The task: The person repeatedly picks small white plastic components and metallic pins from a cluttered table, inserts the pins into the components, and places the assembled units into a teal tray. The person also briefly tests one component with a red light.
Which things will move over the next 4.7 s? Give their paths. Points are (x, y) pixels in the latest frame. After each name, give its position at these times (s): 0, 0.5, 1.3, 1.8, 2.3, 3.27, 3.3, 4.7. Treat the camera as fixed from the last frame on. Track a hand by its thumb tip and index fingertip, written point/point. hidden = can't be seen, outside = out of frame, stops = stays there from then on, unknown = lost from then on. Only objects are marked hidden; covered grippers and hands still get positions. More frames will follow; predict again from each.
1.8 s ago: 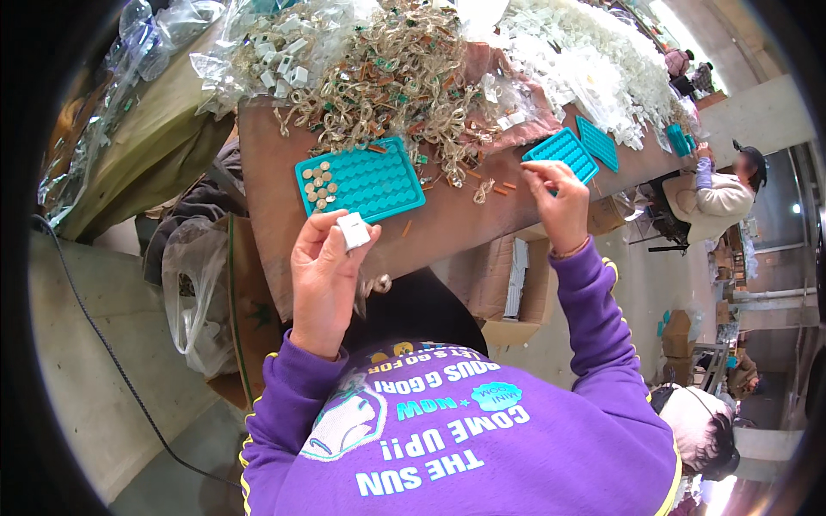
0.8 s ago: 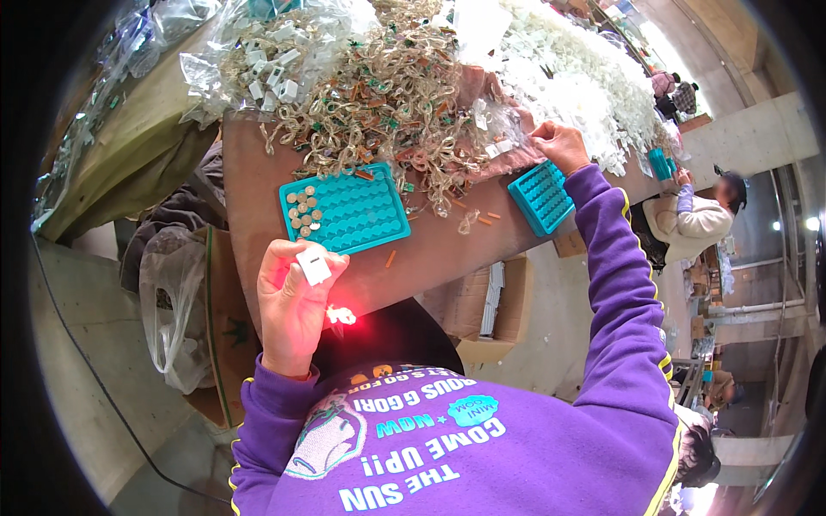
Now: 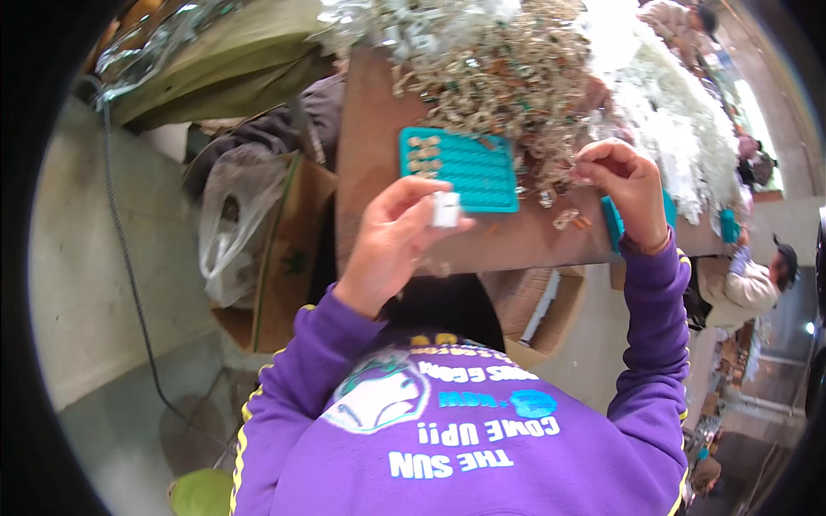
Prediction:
white battery case with LED string attached: (445, 209) (451, 211) (449, 209) (451, 211) (452, 214) (485, 241) (489, 191) hidden
small clear plastic tab: (573, 169) (464, 208) (465, 208) (463, 209) hidden hidden hidden hidden
left hand: (419, 195)/(439, 189) (427, 195)/(448, 187) (428, 193)/(450, 186) (430, 195)/(449, 188) (436, 198)/(454, 191) (479, 263)/(493, 265) (472, 192)/(492, 177) (487, 86)/(475, 95)
right hand: (584, 171)/(581, 162) (475, 208)/(456, 187) (476, 209)/(482, 197) (475, 209)/(477, 202) (469, 215)/(469, 209) (532, 229)/(543, 222) (528, 233)/(538, 227) (612, 168)/(612, 156)

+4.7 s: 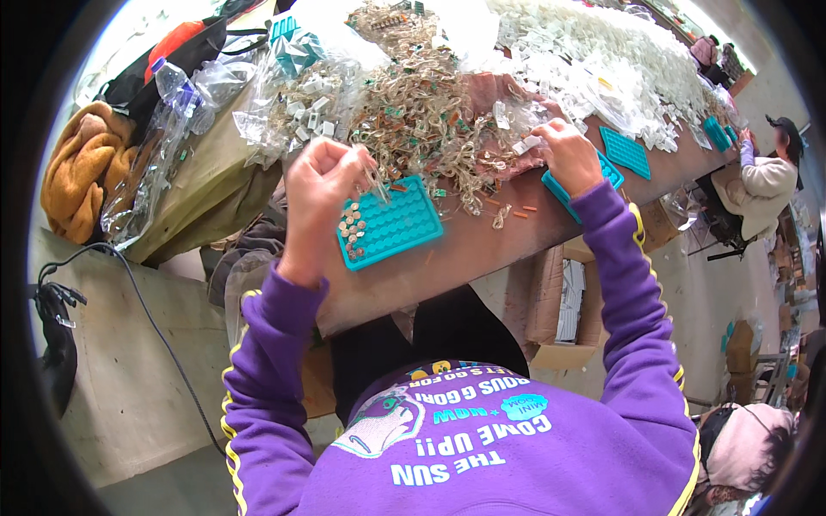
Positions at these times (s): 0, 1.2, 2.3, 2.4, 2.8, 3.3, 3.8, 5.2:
white hinged plastic case: (525, 144) (419, 270) (366, 308) (358, 313) (340, 308) (340, 308) (341, 299) (352, 297)
coiled LED wire with small circuit board: (374, 183) (390, 262) (409, 257) (405, 263) (397, 281) (395, 281) (390, 298) (400, 287)
left hand: (360, 150)/(356, 161) (416, 305)/(412, 276) (399, 301)/(377, 272) (390, 297)/(375, 278) (365, 293)/(368, 286) (364, 295)/(367, 286) (358, 288)/(369, 280) (378, 288)/(379, 279)
right hand: (544, 145)/(537, 134) (448, 280)/(447, 267) (431, 242)/(420, 236) (428, 252)/(413, 246) (397, 302)/(389, 258) (403, 299)/(398, 275) (423, 326)/(408, 317) (415, 298)/(408, 269)

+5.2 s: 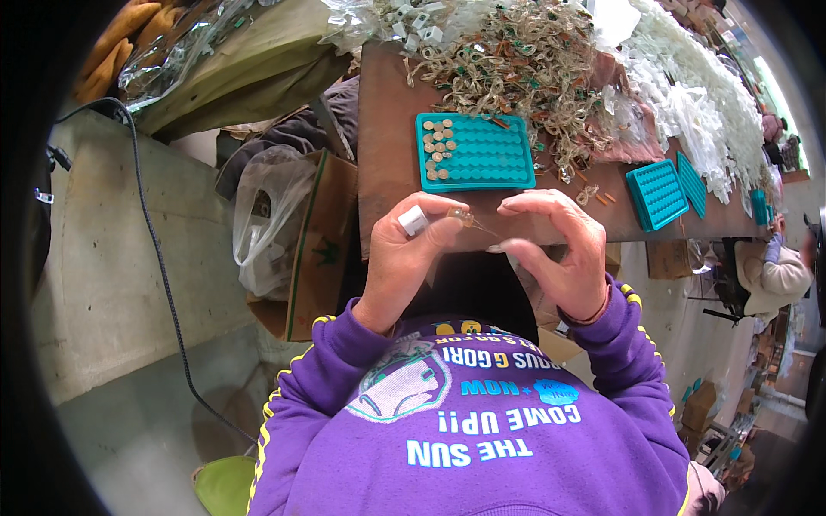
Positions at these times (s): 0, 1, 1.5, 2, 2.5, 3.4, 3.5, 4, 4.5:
white hinged plastic case: (414, 222) (441, 211) (454, 203) (460, 212) (461, 214) (472, 230) (480, 237) (457, 204) (453, 207)
coiled LED wire with small circuit board: (485, 228) (502, 229) (501, 260) (505, 268) (506, 275) (499, 294) (491, 308) (490, 273) (480, 271)
left hand: (456, 221)/(458, 211) (457, 216)/(467, 186) (458, 230)/(457, 201) (466, 241)/(451, 225) (467, 244)/(451, 230) (476, 264)/(460, 240) (480, 275)/(467, 249) (463, 228)/(452, 218) (454, 227)/(441, 218)
right hand: (500, 247)/(509, 213) (497, 220)/(500, 207) (489, 227)/(477, 227) (489, 231)/(482, 232) (485, 238)/(486, 241) (487, 260)/(486, 255) (488, 269)/(482, 254) (483, 247)/(483, 243) (472, 258)/(474, 254)

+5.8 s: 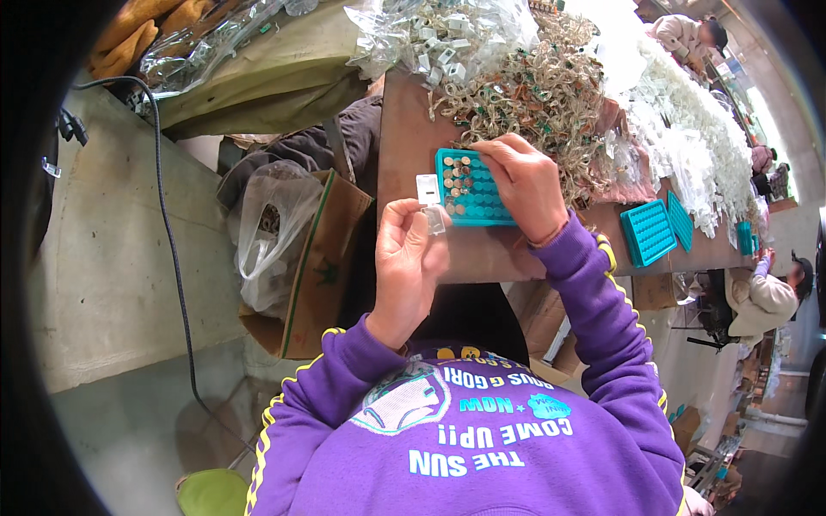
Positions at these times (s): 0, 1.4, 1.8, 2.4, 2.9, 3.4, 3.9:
white hinged plastic case: (431, 203) (441, 193) stops
silver button battery: hidden hidden hidden hidden (449, 159) (461, 177) (448, 202)
left hand: (417, 213)/(423, 203) (430, 206)/(432, 197) (433, 207)/(438, 202) (429, 202)/(436, 201) (424, 202)/(430, 196) (426, 200)/(429, 199) (434, 205)/(433, 202)
right hand: (484, 159)/(478, 147) (459, 209)/(456, 201) (468, 207)/(462, 195) (457, 211)/(449, 198) (461, 158)/(455, 146) (468, 179)/(470, 169) (463, 205)/(462, 192)

